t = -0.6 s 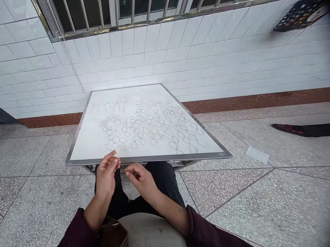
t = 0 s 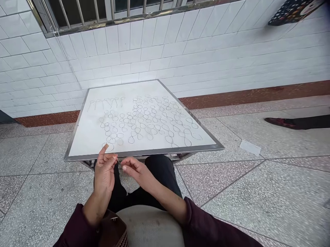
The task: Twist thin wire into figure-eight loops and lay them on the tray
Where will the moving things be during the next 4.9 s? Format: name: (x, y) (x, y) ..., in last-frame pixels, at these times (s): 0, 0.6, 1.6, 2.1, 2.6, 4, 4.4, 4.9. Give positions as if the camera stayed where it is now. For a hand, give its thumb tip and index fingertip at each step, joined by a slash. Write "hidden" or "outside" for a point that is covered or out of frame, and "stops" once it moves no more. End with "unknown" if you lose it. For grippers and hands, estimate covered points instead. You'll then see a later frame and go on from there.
left hand: (115, 155)/(108, 145) (120, 156)/(112, 146) (119, 158)/(113, 148) (119, 158)/(111, 148) (119, 159)/(113, 150) (120, 158)/(113, 150) (120, 157)/(112, 149) (116, 157)/(109, 149)

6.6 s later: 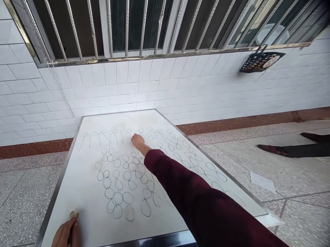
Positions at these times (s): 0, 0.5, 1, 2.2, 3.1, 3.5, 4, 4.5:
thin twisted wire loop: hidden hidden (139, 141) outside outside outside outside outside
right hand: (131, 139)/(133, 138) (130, 139)/(132, 138) (139, 141)/(140, 141) outside outside outside outside outside

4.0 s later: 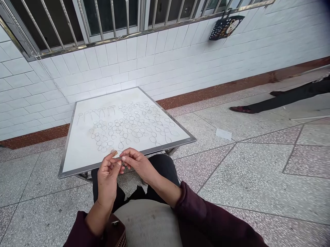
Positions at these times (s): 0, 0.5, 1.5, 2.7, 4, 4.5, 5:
thin twisted wire loop: (120, 157) (121, 157) (112, 159) (114, 156) (126, 166) (128, 161) (135, 152)
left hand: (119, 160)/(115, 152) (120, 160)/(115, 152) (108, 154)/(102, 149) (113, 157)/(107, 150) (125, 168)/(120, 155) (125, 176)/(122, 165) (112, 170)/(107, 161)
right hand: (121, 156)/(121, 157) (123, 152)/(123, 156) (121, 158)/(123, 160) (121, 160)/(119, 156) (127, 162)/(128, 162) (131, 159)/(133, 160) (138, 153)/(140, 154)

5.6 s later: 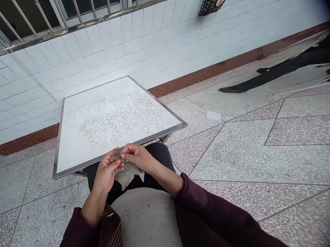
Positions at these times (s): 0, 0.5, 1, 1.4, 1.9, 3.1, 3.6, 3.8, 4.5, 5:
thin twisted wire loop: (120, 155) (120, 157) (119, 156) (117, 157) (116, 158) (115, 161) (115, 162) (113, 161) (113, 162) (112, 164)
left hand: (121, 159)/(118, 149) (126, 159)/(120, 150) (123, 160)/(117, 151) (118, 159)/(112, 150) (115, 160)/(110, 150) (115, 162)/(109, 150) (115, 161)/(110, 151) (112, 160)/(106, 149) (111, 162)/(103, 151) (115, 167)/(107, 151)
right hand: (121, 156)/(122, 155) (122, 157)/(124, 157) (120, 156)/(123, 156) (118, 154)/(119, 156) (117, 156)/(119, 157) (116, 164)/(116, 161) (115, 163)/(117, 162) (115, 161)/(117, 161) (114, 159)/(116, 158) (113, 163)/(110, 162)

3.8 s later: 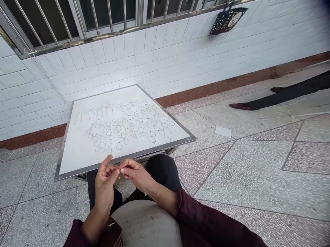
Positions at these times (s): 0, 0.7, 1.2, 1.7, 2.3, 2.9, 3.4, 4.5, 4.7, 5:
thin twisted wire loop: (119, 169) (119, 170) (117, 171) (117, 170) (116, 165) (116, 166) (117, 165) (118, 166) (117, 165) (108, 165)
left hand: (118, 167)/(112, 155) (117, 169)/(109, 156) (120, 175)/(112, 158) (120, 173)/(114, 159) (116, 170)/(109, 158) (114, 168)/(108, 157) (117, 170)/(112, 160) (116, 170)/(112, 160) (115, 168)/(112, 159) (107, 160)/(102, 153)
right hand: (121, 169)/(122, 169) (120, 166)/(122, 166) (119, 171)/(116, 169) (118, 167)/(116, 168) (121, 160)/(118, 161) (119, 163)/(120, 160) (122, 162)/(118, 162) (119, 162)/(119, 163) (120, 160)/(119, 163) (112, 177)/(111, 175)

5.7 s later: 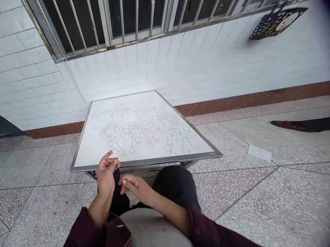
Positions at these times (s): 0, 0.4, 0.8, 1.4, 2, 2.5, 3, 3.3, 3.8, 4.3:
thin twisted wire loop: (118, 169) (117, 168) (118, 166) (115, 147) (98, 130) (97, 125) stops
left hand: (117, 159)/(112, 152) (115, 159)/(110, 153) (116, 157)/(112, 152) (93, 152)/(93, 150) (91, 156)/(93, 152) (91, 156)/(93, 153) (90, 155)/(90, 152) (100, 141)/(97, 137) (103, 137)/(101, 132) (101, 136)/(99, 131)
right hand: (121, 181)/(120, 186) (121, 176)/(119, 181) (122, 172)/(120, 177) (116, 147)/(117, 150) (96, 131)/(98, 131) (93, 129)/(95, 129) (115, 193)/(113, 195) (133, 182)/(131, 182) (137, 188)/(134, 188) (136, 189)/(135, 188)

